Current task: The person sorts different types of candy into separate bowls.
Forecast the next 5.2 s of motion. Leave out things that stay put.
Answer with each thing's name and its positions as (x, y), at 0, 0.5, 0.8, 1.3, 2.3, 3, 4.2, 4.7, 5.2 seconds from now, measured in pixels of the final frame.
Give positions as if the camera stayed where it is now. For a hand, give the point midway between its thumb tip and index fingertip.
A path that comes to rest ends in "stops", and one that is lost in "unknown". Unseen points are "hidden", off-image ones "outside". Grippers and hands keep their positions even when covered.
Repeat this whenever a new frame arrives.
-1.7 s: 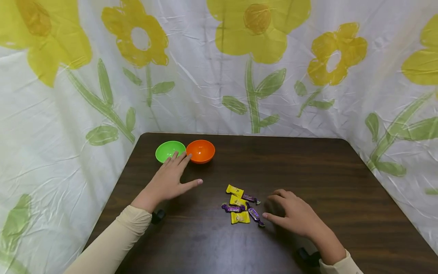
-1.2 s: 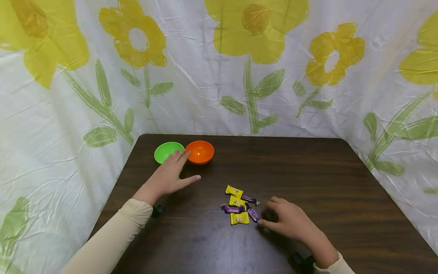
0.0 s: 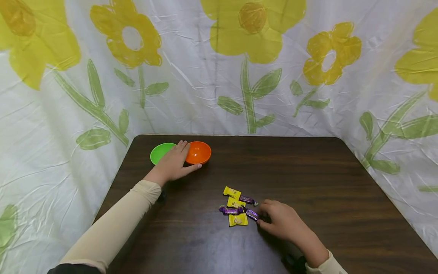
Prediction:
purple wrapped candy: (252, 215) (252, 214) (252, 214) (254, 213) (250, 195) (225, 166) (196, 158) stops
right hand: (256, 221) (253, 221) (252, 219) (255, 217) (251, 200) (224, 171) (211, 160) (231, 186) (243, 202)

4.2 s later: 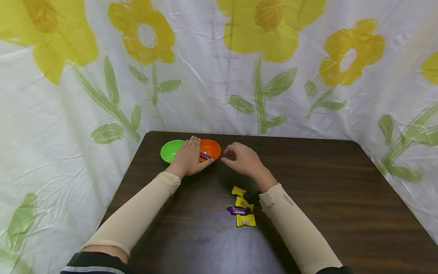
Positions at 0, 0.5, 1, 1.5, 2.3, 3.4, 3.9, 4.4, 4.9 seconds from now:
purple wrapped candy: (255, 200) (255, 200) (255, 200) (254, 200) (264, 194) (237, 160) (218, 153) (212, 155) (212, 155)
right hand: (221, 159) (240, 186) (251, 203) (254, 204) (265, 198) (238, 164) (218, 156) (218, 158) (229, 186)

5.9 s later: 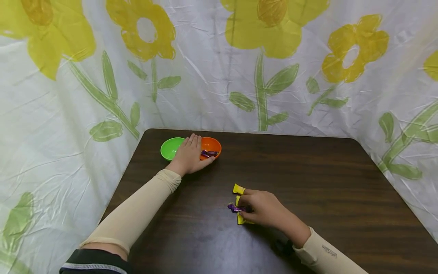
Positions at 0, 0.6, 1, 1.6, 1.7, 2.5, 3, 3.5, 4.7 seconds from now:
purple wrapped candy: (237, 209) (236, 209) (233, 210) (227, 206) (226, 204) (240, 177) (242, 172) (235, 164) (210, 153)
right hand: (238, 213) (235, 212) (232, 212) (226, 210) (225, 208) (238, 181) (238, 176) (232, 168) (214, 147)

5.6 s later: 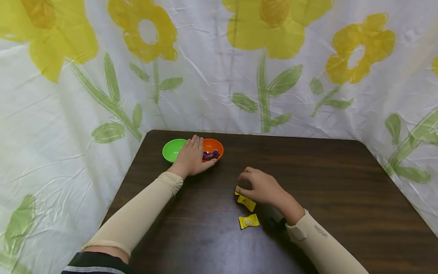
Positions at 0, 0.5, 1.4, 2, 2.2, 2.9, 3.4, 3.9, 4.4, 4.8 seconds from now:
yellow wrapped candy: (246, 202) (246, 202) (246, 202) (246, 201) (246, 201) (245, 202) (243, 202) (236, 198) (230, 188) (231, 189)
right hand: (234, 189) (240, 200) (244, 203) (244, 204) (244, 204) (243, 205) (241, 206) (233, 201) (226, 191) (226, 192)

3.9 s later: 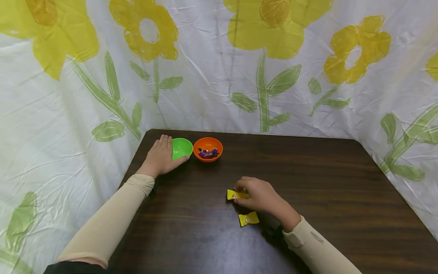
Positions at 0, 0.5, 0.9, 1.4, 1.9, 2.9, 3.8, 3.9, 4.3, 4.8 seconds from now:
yellow wrapped candy: (236, 196) (230, 186) (231, 187) (228, 182) (221, 166) (193, 152) (178, 156) stops
right hand: (233, 199) (226, 189) (226, 190) (224, 186) (217, 169) (190, 153) (193, 150) (196, 151) (208, 162) (227, 184)

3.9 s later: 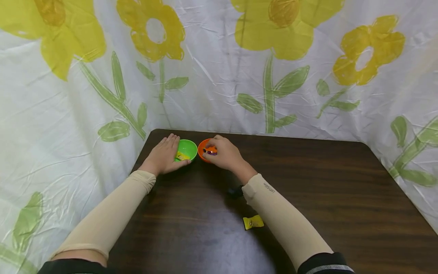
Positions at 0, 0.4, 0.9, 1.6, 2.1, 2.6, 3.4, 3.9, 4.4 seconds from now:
yellow wrapped candy: (248, 193) (248, 193) (248, 193) (248, 193) (248, 192) (247, 192) (242, 191) (229, 181) (210, 160)
right hand: (201, 152) (213, 163) (232, 186) (242, 194) (243, 195) (245, 195) (238, 194) (224, 183) (206, 162)

